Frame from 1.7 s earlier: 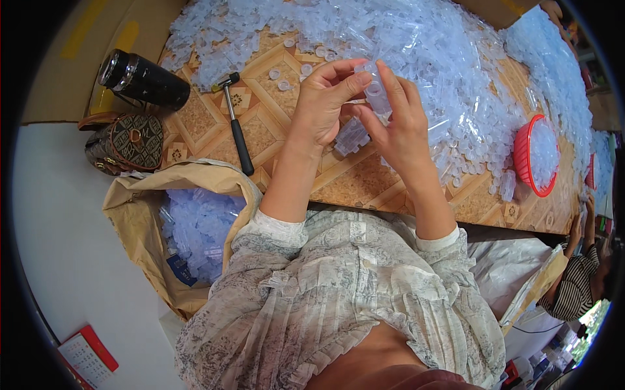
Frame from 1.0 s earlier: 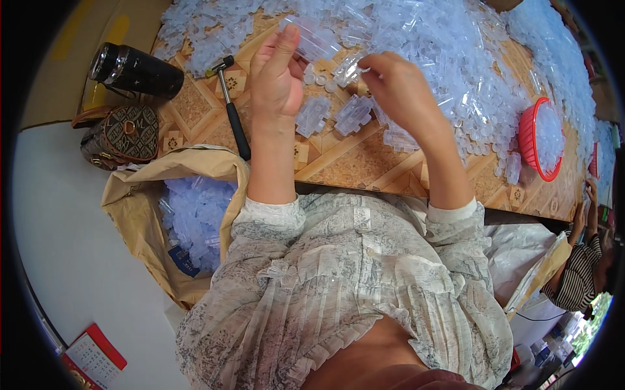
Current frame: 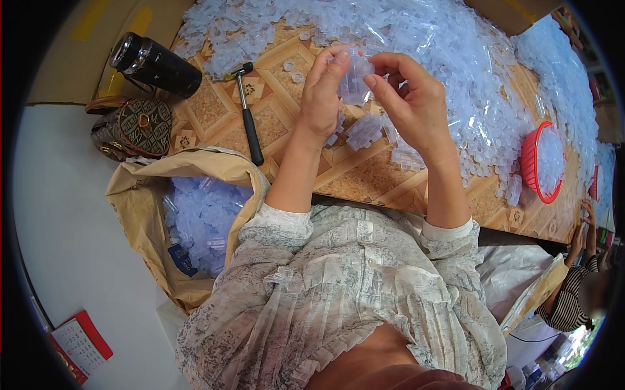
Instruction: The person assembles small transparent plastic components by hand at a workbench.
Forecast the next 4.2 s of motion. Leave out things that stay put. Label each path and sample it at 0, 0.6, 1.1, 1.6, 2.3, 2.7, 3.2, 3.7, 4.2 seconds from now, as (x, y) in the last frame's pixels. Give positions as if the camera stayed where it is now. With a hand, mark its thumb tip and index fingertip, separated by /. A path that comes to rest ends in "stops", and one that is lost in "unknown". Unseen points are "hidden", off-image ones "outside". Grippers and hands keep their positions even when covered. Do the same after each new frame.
clear plastic assembly: (355, 78) (361, 89) (385, 103) (380, 85) (341, 118) (323, 106) (209, 129) hidden hidden
clear plastic assembly: (365, 131) (365, 131) (365, 131) (365, 131) (359, 124) (328, 158) (216, 154) hidden hidden
clear plastic assembly: (335, 129) (335, 129) (335, 129) (328, 127) (322, 125) (323, 139) (207, 138) hidden hidden
left hand: (338, 55)/(354, 50) (353, 65)/(364, 63) (381, 78)/(394, 79) (363, 65)/(375, 67) (334, 137)/(315, 107) (320, 107)/(325, 92) (236, 140)/(204, 116) (164, 227)/(135, 220) (344, 82)/(342, 58)
right hand: (370, 79)/(375, 65) (382, 82)/(378, 72) (400, 44)/(362, 68) (399, 37)/(359, 55) (365, 131)/(368, 104) (326, 122)/(338, 104) (365, 95)/(366, 70) (389, 76)/(388, 69) (468, 58)/(449, 47)

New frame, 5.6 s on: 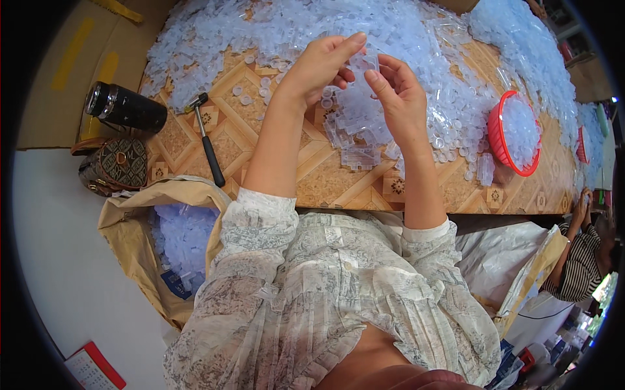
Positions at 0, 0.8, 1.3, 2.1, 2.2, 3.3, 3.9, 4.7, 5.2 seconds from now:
clear plastic assembly: (364, 64) (367, 59) (364, 64) (321, 88) (321, 87) (318, 89) (324, 93) (261, 89) (255, 98)
left hand: (367, 49)/(363, 58) (279, 57)/(269, 45) (299, 86)/(297, 71) (302, 107)/(304, 87) (304, 103)/(306, 83) (306, 90)/(311, 68) (316, 85)/(319, 72) (235, 74)/(259, 70) (223, 73)/(254, 79)
right hand: (368, 73)/(378, 60) (367, 69)/(373, 53) (363, 71)/(370, 55) (330, 100)/(335, 71) (329, 100)/(334, 71) (324, 109)/(325, 76) (321, 111)/(330, 76) (328, 91)/(336, 75) (292, 114)/(289, 109)

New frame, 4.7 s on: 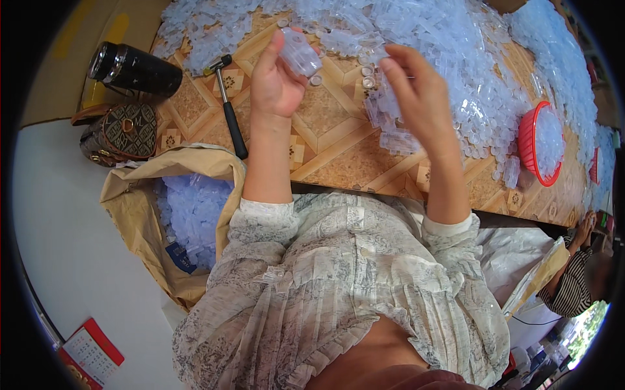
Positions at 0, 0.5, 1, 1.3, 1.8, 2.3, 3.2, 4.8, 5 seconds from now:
clear plastic assembly: (300, 54) (289, 63) (322, 70) (329, 73) (349, 82) (367, 83) (339, 79) (345, 110) (345, 110)
left hand: (271, 34)/(299, 33) (257, 32)/(292, 43) (300, 30)/(327, 46) (311, 32)/(336, 49) (341, 37)/(358, 51) (353, 51)/(371, 61) (318, 39)/(351, 61) (349, 26)/(351, 20) (359, 30)/(365, 26)
right hand: (380, 67)/(388, 51) (329, 85)/(326, 79) (336, 61)/(333, 55) (339, 62)/(340, 56) (380, 33)/(347, 47) (374, 35)/(343, 61) (385, 34)/(369, 41) (389, 27)/(386, 16) (396, 35)/(390, 23)

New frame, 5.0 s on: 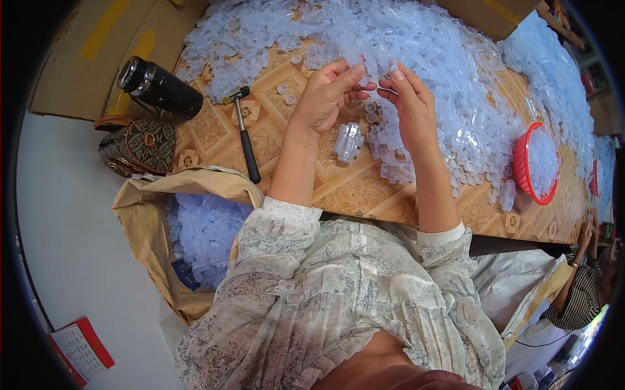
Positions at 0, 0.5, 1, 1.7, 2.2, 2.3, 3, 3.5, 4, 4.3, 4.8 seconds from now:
clear plastic assembly: (369, 70) (362, 75) hidden hidden hidden hidden (359, 56) (396, 83) (383, 87) (386, 90) (381, 94)
left hand: (361, 70)/(367, 66) (368, 84)/(370, 67) (348, 84)/(344, 72) (357, 82)/(361, 66) (355, 73)/(355, 61) (347, 61)/(344, 52) (351, 47)/(348, 43) (373, 66)/(382, 58) (367, 76)/(381, 55) (363, 79)/(387, 61) (368, 77)/(387, 60)
right hand: (393, 74)/(389, 62) (390, 82)/(394, 66) (411, 88)/(421, 71) (407, 98)/(417, 82) (410, 101)/(429, 81) (412, 102)/(432, 84) (411, 97)/(430, 81) (392, 102)/(411, 80) (379, 112)/(403, 75) (381, 116)/(405, 79) (377, 116)/(393, 78)

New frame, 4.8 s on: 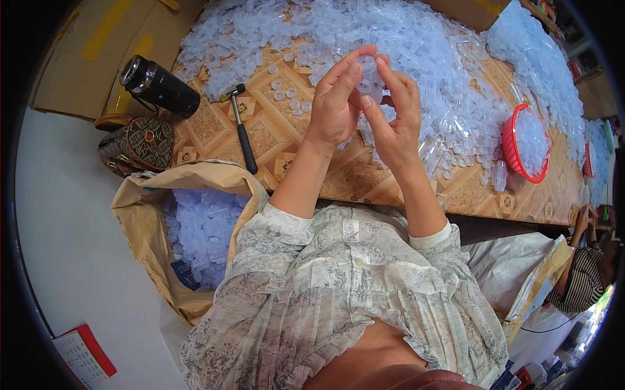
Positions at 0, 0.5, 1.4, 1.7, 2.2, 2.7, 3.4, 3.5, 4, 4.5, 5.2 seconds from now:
clear plastic assembly: (369, 80) (364, 92) (288, 75) (329, 83) (343, 93) (357, 97) (349, 94) (346, 96) (340, 106) (363, 105) (396, 101)
left hand: (355, 64)/(373, 50) (350, 78)/(361, 66) (267, 65)/(280, 58) (308, 65)/(324, 56) (332, 76)/(335, 62) (349, 77)/(350, 63) (348, 78)/(347, 66) (342, 81)/(341, 70) (335, 91)/(336, 80) (352, 83)/(361, 76) (387, 76)/(400, 74)
right hand: (366, 101)/(379, 65) (359, 108)/(375, 75) (320, 96)/(319, 88) (348, 75)/(349, 61) (364, 92)/(368, 76) (376, 96)/(378, 80) (367, 95)/(366, 78) (362, 98)/(361, 81) (356, 107)/(356, 90) (380, 103)/(378, 88) (417, 95)/(399, 79)

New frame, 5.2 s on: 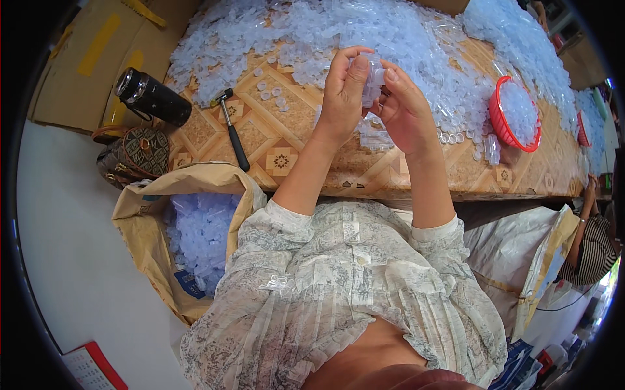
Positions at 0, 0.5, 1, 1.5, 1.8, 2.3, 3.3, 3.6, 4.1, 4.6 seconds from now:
clear plastic assembly: (371, 80) (368, 81) (351, 81) (362, 88) (349, 86) (304, 116) stops
small clear plastic shell: hidden hidden hidden hidden hidden (309, 74) (379, 52) (376, 54) stops
left hand: (358, 57)/(372, 56) (360, 61)/(370, 58) (345, 63)/(354, 54) (361, 77)/(355, 54) (351, 78)/(349, 66) (303, 99)/(298, 94) (330, 151)/(323, 139) (331, 149)/(324, 138) (332, 152)/(328, 143) (332, 152)/(327, 143)
right hand: (391, 72)/(373, 62) (385, 73)/(369, 59) (375, 54)/(343, 60) (371, 48)/(350, 66) (359, 48)/(337, 63) (324, 72)/(309, 59) (380, 63)/(383, 48) (378, 65)/(381, 52) stops

